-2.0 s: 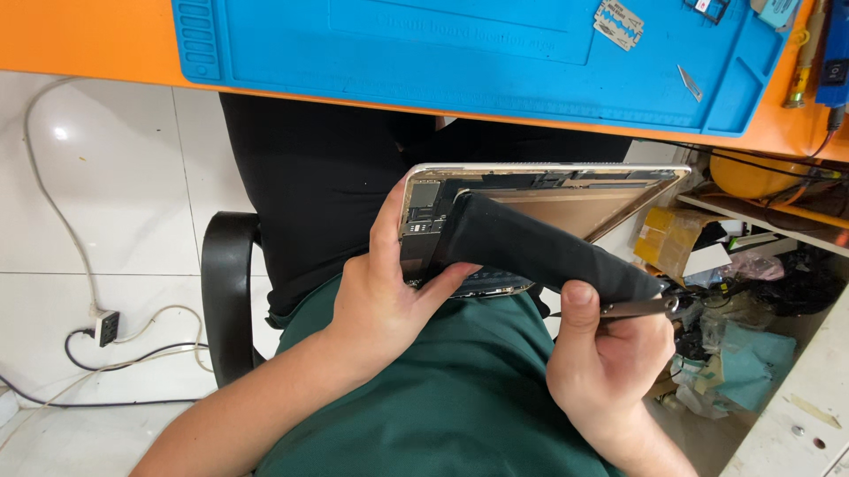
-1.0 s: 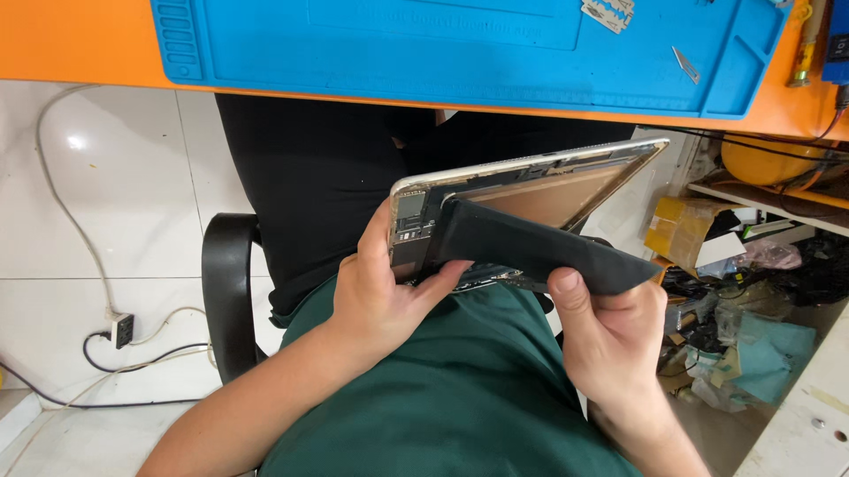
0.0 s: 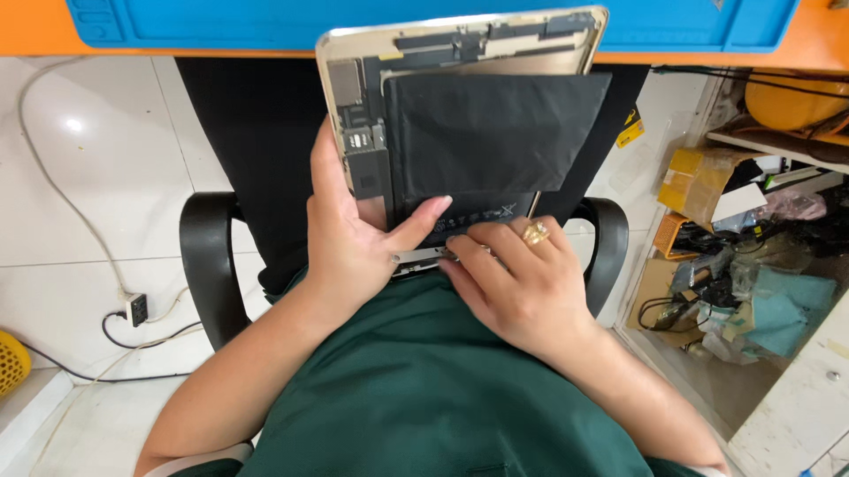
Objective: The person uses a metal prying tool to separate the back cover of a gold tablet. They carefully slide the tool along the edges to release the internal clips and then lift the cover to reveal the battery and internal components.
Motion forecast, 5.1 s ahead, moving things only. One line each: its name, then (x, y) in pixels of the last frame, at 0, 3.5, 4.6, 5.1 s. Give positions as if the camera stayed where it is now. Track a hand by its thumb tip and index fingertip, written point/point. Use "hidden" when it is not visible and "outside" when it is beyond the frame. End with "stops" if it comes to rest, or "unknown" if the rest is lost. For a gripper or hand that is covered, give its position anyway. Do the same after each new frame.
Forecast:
opened gold tablet with black battery: (458, 136) outside (537, 357) (546, 168)
left hand: (442, 206)/(339, 112) outside unknown
right hand: (438, 266)/(457, 248) outside (667, 474)/outside (635, 278)/(690, 186)

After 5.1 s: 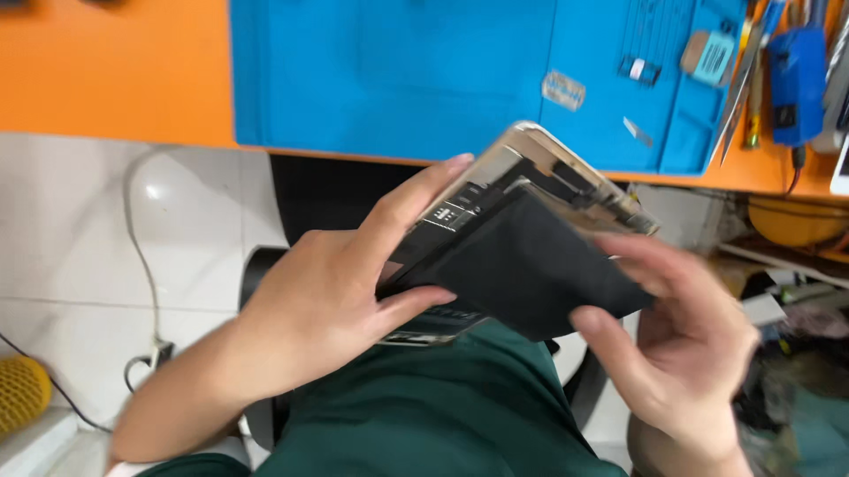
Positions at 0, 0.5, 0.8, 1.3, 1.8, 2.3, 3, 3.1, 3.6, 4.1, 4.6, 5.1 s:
opened gold tablet with black battery: (511, 232) (497, 269) (494, 266) (480, 255) (464, 227) (454, 228) (347, 194) (321, 161) (262, 137) (365, 224) (327, 245) (296, 152)
metal tweezers-like prying tool: (736, 97) (736, 97) (736, 97) (736, 97) (736, 97) hidden hidden hidden hidden (549, 289) (524, 391) (521, 273)
left hand: (450, 313)/(449, 167) (445, 328)/(478, 202) (444, 327)/(475, 201) (442, 310)/(462, 189) (429, 288)/(424, 171) (401, 261)/(390, 205) (253, 247)/(248, 212) (226, 232)/(224, 184) (156, 207)/(167, 174) (283, 247)/(291, 208) (248, 233)/(271, 183) (198, 252)/(145, 214)
right hand: (578, 316)/(614, 254) (549, 314)/(580, 288) (543, 300)/(585, 263) (536, 283)/(570, 253) (544, 269)/(576, 249) (501, 318)/(500, 306) (607, 267)/(595, 248) (711, 186)/(703, 181) (765, 101)/(778, 103) (568, 316)/(557, 292) (555, 420)/(553, 391) (540, 301)/(548, 308)

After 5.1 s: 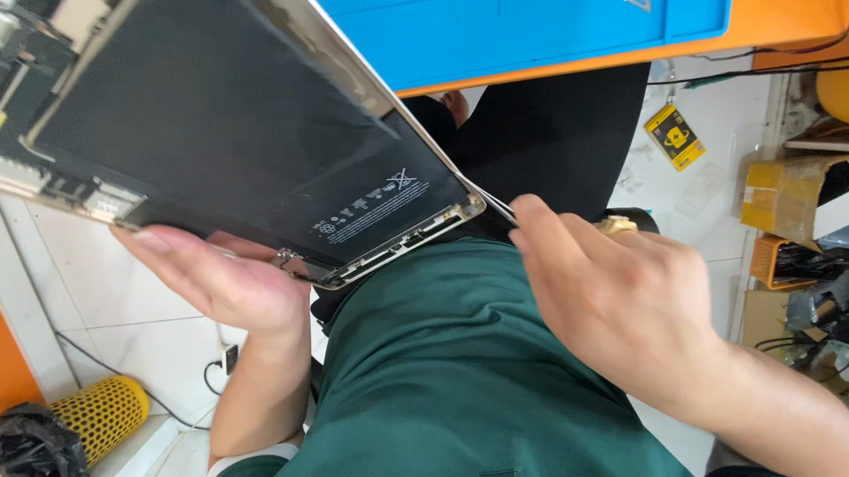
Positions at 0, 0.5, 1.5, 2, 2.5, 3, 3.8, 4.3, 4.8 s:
opened gold tablet with black battery: (239, 126) (269, 130) (278, 104) (296, 93) (312, 77) (370, 157) (393, 191) (397, 191) (394, 183)
metal tweezers-like prying tool: (497, 205) (478, 178) (491, 140) (470, 120) (487, 103) (500, 230) (503, 261) (503, 263) (503, 253)
left hand: (145, 243)/(108, 218) (202, 239)/(154, 219) (198, 194)/(156, 160) (239, 185)/(207, 158) (208, 124)/(180, 103) (272, 180)/(280, 164) (306, 212)/(336, 204) (304, 192)/(334, 168) (311, 194)/(343, 183)
right hand: (526, 233)/(536, 239) (543, 222)/(524, 225) (521, 180)/(532, 201) (530, 173)/(517, 180) (540, 125)/(530, 134) (531, 241)/(533, 258) (521, 284)/(540, 308) (528, 260)/(516, 279) (524, 273)/(539, 289)

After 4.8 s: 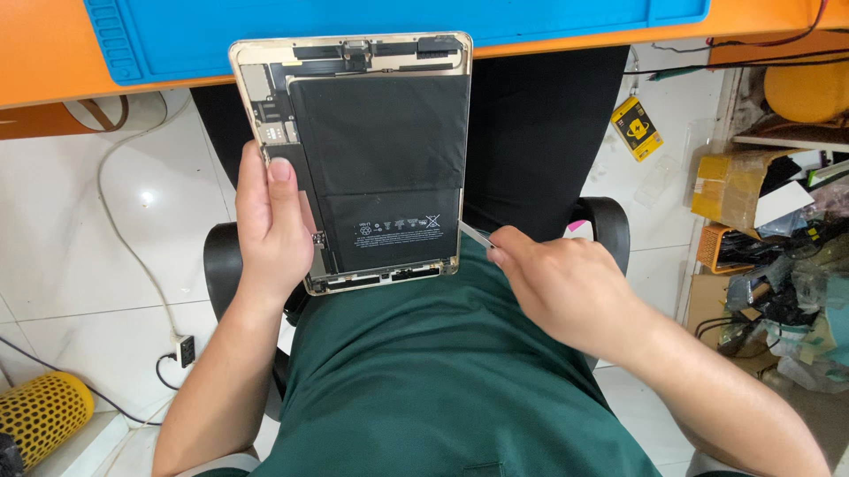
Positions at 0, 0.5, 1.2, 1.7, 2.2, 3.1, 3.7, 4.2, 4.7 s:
metal tweezers-like prying tool: (479, 237) (482, 238) (482, 221) (478, 238) (483, 226) (477, 225) (476, 250) (473, 251) (470, 257)
left hand: (271, 171)/(307, 160) (257, 170)/(289, 141) (269, 172)/(300, 158) (266, 167)/(282, 123) (261, 174)/(290, 143) (266, 164)/(295, 133) (280, 165)/(301, 126) (269, 177)/(300, 149) (266, 173)/(295, 140)
right hand: (500, 258)/(513, 274) (502, 237)/(500, 261) (504, 247)/(495, 251) (497, 240)/(488, 252) (506, 252)/(499, 258) (499, 244)/(500, 254) (500, 249)/(472, 258) (498, 263)/(508, 283) (490, 254)/(459, 263)

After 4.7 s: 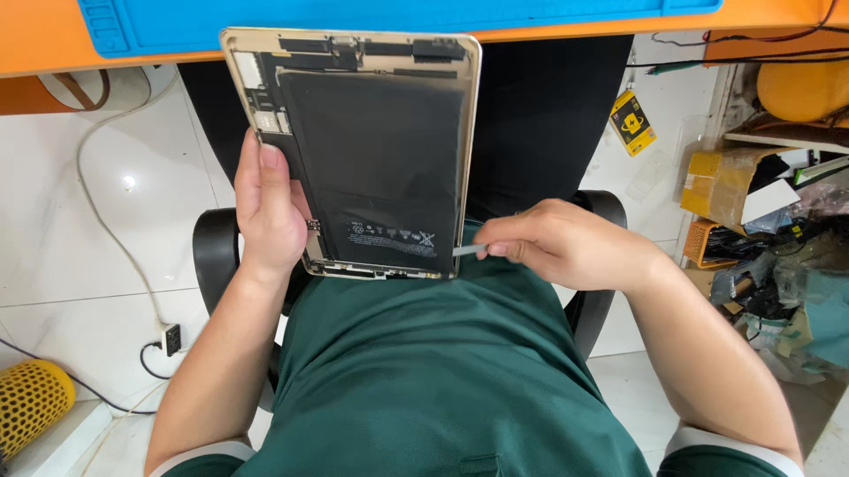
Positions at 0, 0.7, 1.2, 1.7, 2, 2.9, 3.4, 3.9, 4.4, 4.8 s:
opened gold tablet with black battery: (363, 156) (368, 156) (356, 149) (369, 154) (367, 147) (310, 127) (311, 108) (353, 124) (354, 114) (328, 104)
metal tweezers-like prying tool: (472, 249) (468, 249) (480, 249) (470, 256) (469, 253) (470, 232) (488, 208) (475, 250) (468, 246) (479, 225)
left hand: (261, 157)/(293, 121) (264, 154)/(301, 134) (252, 152)/(289, 132) (264, 159)/(308, 153) (267, 143)/(305, 131) (175, 155)/(207, 133) (161, 126)/(172, 72) (206, 102)/(241, 66) (208, 86)/(248, 60) (180, 92)/(214, 54)
right hand: (493, 247)/(461, 255) (492, 252)/(457, 257) (511, 259)/(506, 272) (497, 255)/(491, 276) (487, 247)/(471, 271) (485, 244)/(499, 261) (512, 225)/(529, 243) (497, 253)/(525, 270) (487, 249)/(508, 267) (511, 245)/(537, 257)

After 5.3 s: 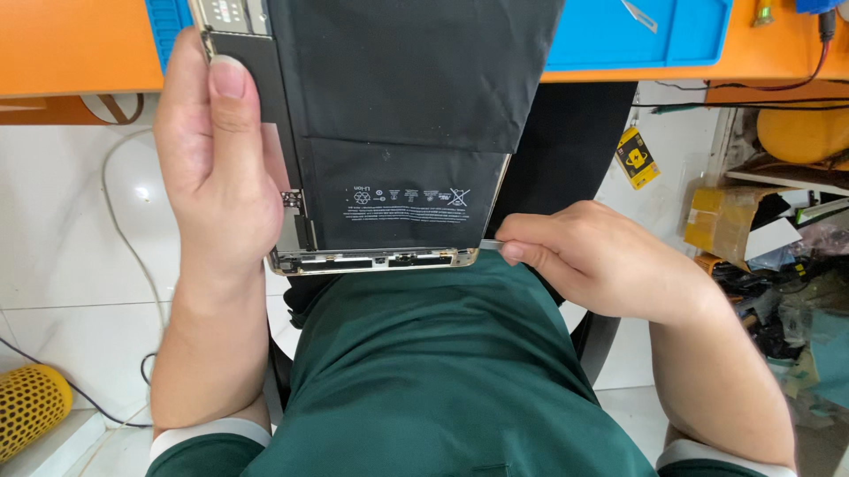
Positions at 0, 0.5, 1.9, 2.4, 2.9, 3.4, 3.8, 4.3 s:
opened gold tablet with black battery: (378, 106) (369, 97) (349, 103) (355, 106) (355, 108) (356, 112) (355, 107) outside
metal tweezers-like prying tool: (491, 245) (495, 225) (519, 194) (517, 201) (514, 206) (514, 210) (517, 203) (751, 31)
left hand: (226, 66)/(260, 85) (190, 16)/(222, 8) (167, 84)/(167, 29) (186, 72)/(208, 28) (187, 76)/(192, 25) (188, 76)/(204, 25) (183, 73)/(200, 28) outside/(268, 14)
right hand: (511, 252)/(539, 273) (520, 235)/(523, 266) (517, 233)/(493, 178) (517, 234)/(493, 198) (523, 236)/(506, 176) (525, 242)/(518, 186) (524, 234)/(500, 185) (701, 20)/outside

